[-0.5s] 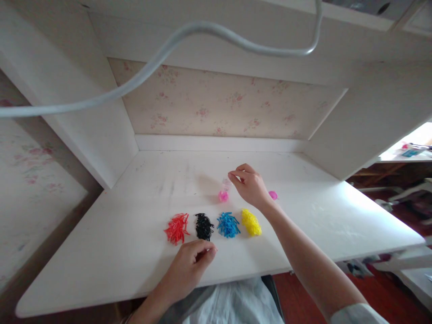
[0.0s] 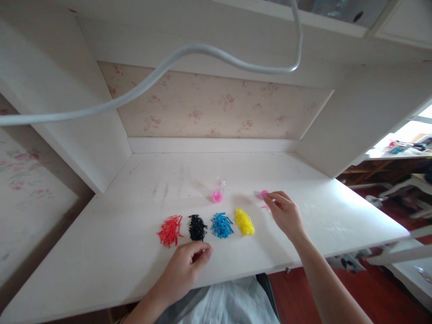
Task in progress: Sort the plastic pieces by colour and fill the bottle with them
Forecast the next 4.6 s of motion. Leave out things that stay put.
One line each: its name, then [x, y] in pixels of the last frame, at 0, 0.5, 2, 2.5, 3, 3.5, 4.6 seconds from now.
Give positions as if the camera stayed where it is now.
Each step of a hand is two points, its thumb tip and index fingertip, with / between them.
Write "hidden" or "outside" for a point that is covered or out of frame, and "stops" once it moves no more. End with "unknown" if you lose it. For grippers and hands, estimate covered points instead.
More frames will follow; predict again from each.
small pink plastic piece: hidden [265, 207] [222, 182] hidden hidden hidden hidden
small pink plastic piece: hidden [275, 217] [280, 214] [255, 196] [221, 179] hidden hidden
small pink plastic piece: hidden [268, 209] [268, 209] hidden hidden hidden [257, 195]
left hand: [212, 249]/[214, 259] [258, 224]/[256, 228] [219, 179]/[219, 180] [203, 206]/[206, 209] [200, 251]/[198, 266] [198, 247]/[198, 261] [204, 244]/[204, 255]
right hand: [266, 197]/[262, 198] [278, 219]/[276, 219] [285, 219]/[283, 216] [261, 203]/[258, 201] [227, 179]/[225, 179] [243, 184]/[239, 183] [261, 199]/[256, 198]

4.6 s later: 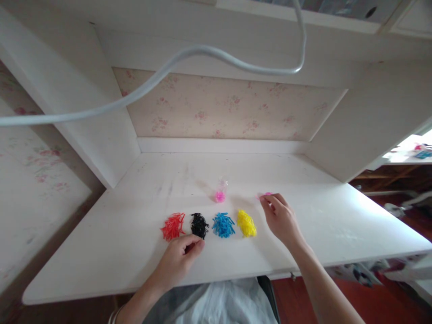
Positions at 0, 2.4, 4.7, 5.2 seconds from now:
right hand: [263, 201]/[259, 199] [256, 212]/[252, 218] [251, 215]/[249, 217] [252, 215]/[248, 216]

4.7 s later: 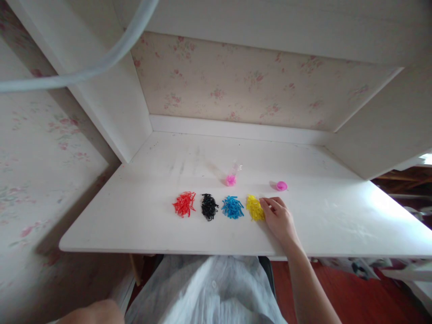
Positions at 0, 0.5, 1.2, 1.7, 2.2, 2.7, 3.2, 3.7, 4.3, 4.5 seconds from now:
small yellow plastic piece: hidden hidden hidden hidden [249, 191] [252, 188] [241, 157] hidden hidden hidden
small yellow plastic piece: hidden hidden hidden hidden hidden hidden hidden hidden [265, 192] [252, 174]
right hand: [262, 201]/[259, 202] [263, 201]/[259, 202] [262, 201]/[258, 203] [269, 199]/[264, 201] [270, 198]/[264, 201] [271, 198]/[265, 201] [273, 198]/[266, 199] [272, 198]/[266, 199] [269, 192]/[264, 195] [256, 174]/[251, 178]

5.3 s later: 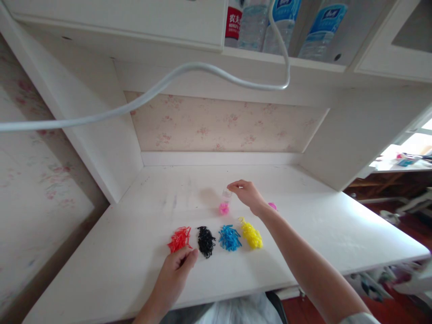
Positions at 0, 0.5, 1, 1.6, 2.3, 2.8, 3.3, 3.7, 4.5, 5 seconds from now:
small yellow plastic piece: hidden hidden hidden hidden hidden [246, 216] [230, 189] [232, 207] hidden hidden
small yellow plastic piece: hidden hidden hidden hidden hidden hidden hidden [251, 212] [238, 189] [228, 188]
left hand: [196, 250]/[187, 267] [197, 250]/[188, 268] [203, 253]/[191, 269] [242, 229]/[235, 241] [246, 221]/[246, 223] [246, 214]/[244, 217] [226, 189]/[227, 189] [227, 189]/[230, 187] [235, 261]/[223, 279] [233, 264]/[223, 282]
right hand: [229, 187]/[227, 188] [234, 184]/[232, 185] [251, 217]/[244, 215] [249, 220]/[243, 220] [252, 211]/[249, 215] [254, 209]/[251, 214] [254, 211]/[251, 215] [253, 211]/[250, 215] [243, 188]/[239, 190] [231, 188]/[227, 188]

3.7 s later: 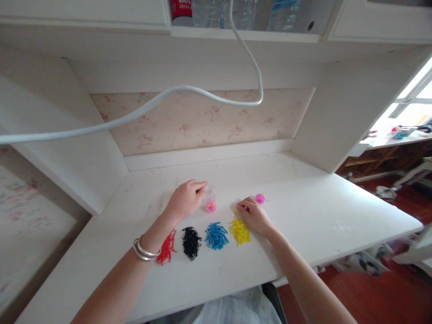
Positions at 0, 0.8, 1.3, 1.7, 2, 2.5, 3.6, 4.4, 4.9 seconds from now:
small yellow plastic piece: [236, 207] [217, 186] [207, 186] hidden hidden hidden hidden hidden hidden
small yellow plastic piece: hidden hidden hidden hidden hidden hidden hidden [241, 208] [222, 188]
left hand: [204, 187]/[209, 185] [213, 262]/[201, 283] [212, 266]/[202, 286] [212, 265]/[204, 286] [214, 263]/[206, 283] [227, 233]/[227, 236] [209, 190]/[210, 190] [199, 199]/[202, 197] [194, 258]/[200, 257]
right hand: [239, 206]/[236, 209] [220, 184]/[218, 187] [210, 185]/[208, 185] [231, 193]/[229, 195] [241, 212]/[236, 210] [240, 213]/[232, 211] [243, 207]/[240, 210] [243, 207]/[241, 209] [227, 190]/[225, 192]

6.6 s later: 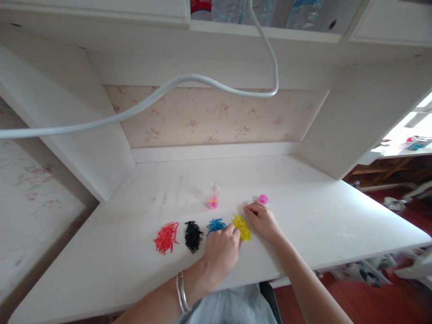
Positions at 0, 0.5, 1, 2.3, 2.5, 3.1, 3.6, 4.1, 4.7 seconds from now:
small yellow plastic piece: hidden [237, 218] [211, 180] hidden hidden hidden hidden hidden hidden
small yellow plastic piece: hidden hidden hidden [240, 211] [241, 203] [211, 179] hidden hidden hidden
left hand: [239, 239]/[239, 239] [235, 220]/[235, 224] [210, 179]/[212, 180] [202, 245]/[208, 247] [201, 244]/[207, 249] [200, 247]/[206, 257] [201, 248]/[204, 259] [211, 244]/[216, 250] [229, 237]/[236, 239]
right hand: [246, 207]/[243, 212] [247, 207]/[244, 212] [243, 213]/[239, 215] [242, 211]/[240, 214] [243, 202]/[241, 204] [213, 179]/[212, 180] [217, 179]/[216, 181] [245, 210]/[243, 214] [247, 212]/[242, 217]

